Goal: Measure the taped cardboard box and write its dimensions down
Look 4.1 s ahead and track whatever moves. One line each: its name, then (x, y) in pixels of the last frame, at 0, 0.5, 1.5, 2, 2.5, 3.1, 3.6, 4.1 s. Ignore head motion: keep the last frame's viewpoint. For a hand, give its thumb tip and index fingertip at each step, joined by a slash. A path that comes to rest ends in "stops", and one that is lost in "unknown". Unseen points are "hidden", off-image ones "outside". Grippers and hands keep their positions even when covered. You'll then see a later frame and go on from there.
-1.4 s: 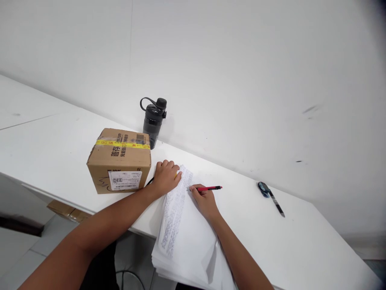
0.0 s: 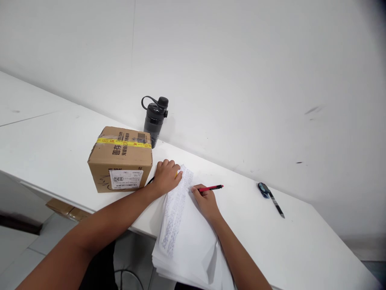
yellow tape measure: hidden hidden (161, 238) (188, 141) (162, 146) (150, 147) (122, 159) (123, 164)
red and black pen: (207, 188) (208, 188) (195, 186) (189, 186) stops
left hand: (181, 171)/(179, 170) (181, 172)/(180, 169) (145, 227)/(135, 182) (70, 135)/(67, 132) (59, 149)/(61, 140) (135, 119)/(127, 118) (139, 135)/(138, 133) unknown
right hand: (192, 188)/(191, 192) (193, 188)/(192, 193) (148, 242)/(156, 190) (196, 140)/(190, 147) (164, 149)/(160, 147) (153, 163)/(159, 131) (112, 176)/(135, 144) (112, 184)/(127, 146)

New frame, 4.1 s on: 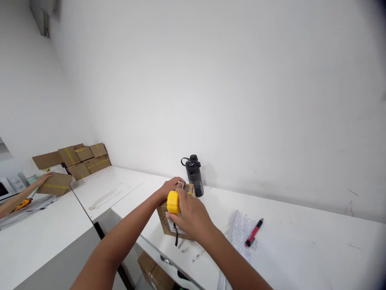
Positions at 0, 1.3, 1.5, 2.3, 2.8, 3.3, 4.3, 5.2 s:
taped cardboard box: (169, 216) (169, 216) (169, 216) (163, 208) (147, 214) (156, 219) (182, 219) (185, 222)
yellow tape measure: (173, 202) (180, 195) (183, 193) (199, 184) (182, 192) (182, 195) (203, 191) (199, 191)
right hand: (169, 215)/(174, 191) (175, 205)/(183, 176) unknown

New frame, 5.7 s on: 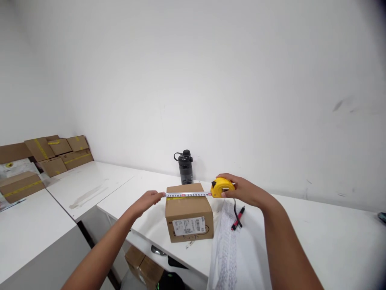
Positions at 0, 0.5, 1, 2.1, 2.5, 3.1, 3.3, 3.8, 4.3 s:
yellow tape measure: (223, 188) (215, 187) (214, 186) (217, 186) stops
red and black pen: (238, 218) (238, 218) (238, 218) (238, 214) (258, 225) stops
left hand: (166, 190)/(158, 200) (174, 193)/(178, 197) (175, 192)/(166, 189) (176, 191)/(168, 188) stops
right hand: (223, 193)/(214, 181) (216, 193)/(209, 181) (222, 180)/(225, 162) (252, 218)/(247, 216) (243, 222)/(242, 224) (242, 224)/(242, 229) stops

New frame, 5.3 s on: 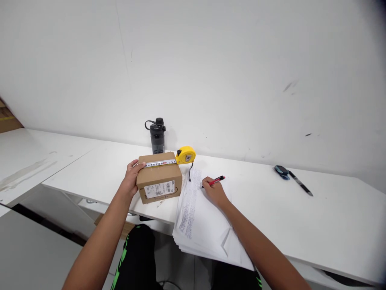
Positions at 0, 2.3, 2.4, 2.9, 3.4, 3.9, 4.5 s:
yellow tape measure: (186, 155) (182, 157) (183, 158) (196, 157) (189, 159) (188, 161) (167, 186)
red and black pen: (213, 182) (198, 179) stops
left hand: (146, 163)/(138, 160) (142, 164)/(138, 166) (141, 164)/(137, 170) (147, 164)/(138, 164) (152, 162)/(148, 154) (147, 158)/(136, 161) (159, 154)/(156, 154)
right hand: (204, 184)/(204, 187) (184, 162)/(178, 148) (185, 162)/(178, 150) (200, 161)/(192, 153) (194, 163)/(187, 154) (191, 165)/(183, 150) (163, 186)/(158, 180)

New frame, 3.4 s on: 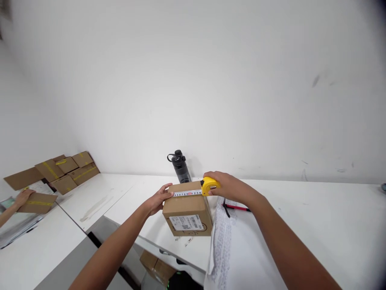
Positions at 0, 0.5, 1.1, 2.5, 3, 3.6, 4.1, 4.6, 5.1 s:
taped cardboard box: (188, 209) (188, 209) (188, 209) (183, 212) (153, 221) (158, 232) (157, 224) stops
yellow tape measure: (210, 187) (206, 190) (189, 217) (215, 163) (191, 186) (144, 201) (169, 203) (175, 203) (176, 203)
left hand: (174, 192)/(173, 184) (168, 189)/(161, 192) (182, 183)/(181, 183) (187, 226)/(183, 190) (129, 220)/(139, 209) (143, 214)/(144, 201) stops
right hand: (212, 192)/(204, 183) (205, 195)/(197, 179) (178, 217)/(176, 211) (214, 172)/(218, 148) (182, 186)/(195, 169) (142, 204)/(143, 188) (166, 207)/(169, 190) (173, 207)/(173, 191) (172, 208)/(170, 193)

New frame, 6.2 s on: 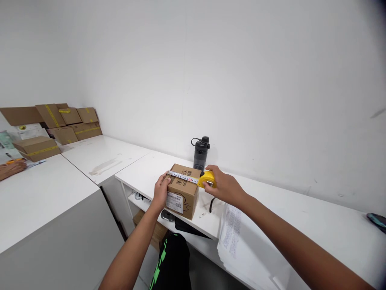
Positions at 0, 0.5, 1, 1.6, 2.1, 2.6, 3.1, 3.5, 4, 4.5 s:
yellow tape measure: (206, 179) (207, 179) (206, 177) (171, 170) (191, 173) (231, 217) (234, 189) (236, 190) stops
red and black pen: (245, 200) (245, 200) (245, 200) (245, 200) (245, 200) (245, 200) (271, 192) (267, 212) stops
left hand: (169, 178)/(170, 172) (170, 179)/(169, 172) (169, 179)/(169, 172) (169, 180)/(170, 172) (169, 176)/(169, 169) (229, 212)/(228, 211) (240, 182)/(228, 180) (241, 182)/(234, 180) (241, 184)/(237, 183) (240, 183)/(239, 183)
right hand: (206, 183)/(205, 171) (206, 183)/(205, 171) (204, 181)/(203, 167) (170, 173)/(170, 162) (188, 179)/(194, 161) (252, 232)/(246, 204) (270, 193)/(267, 195) (249, 194)/(249, 205) (246, 197)/(248, 208) (246, 197)/(248, 208)

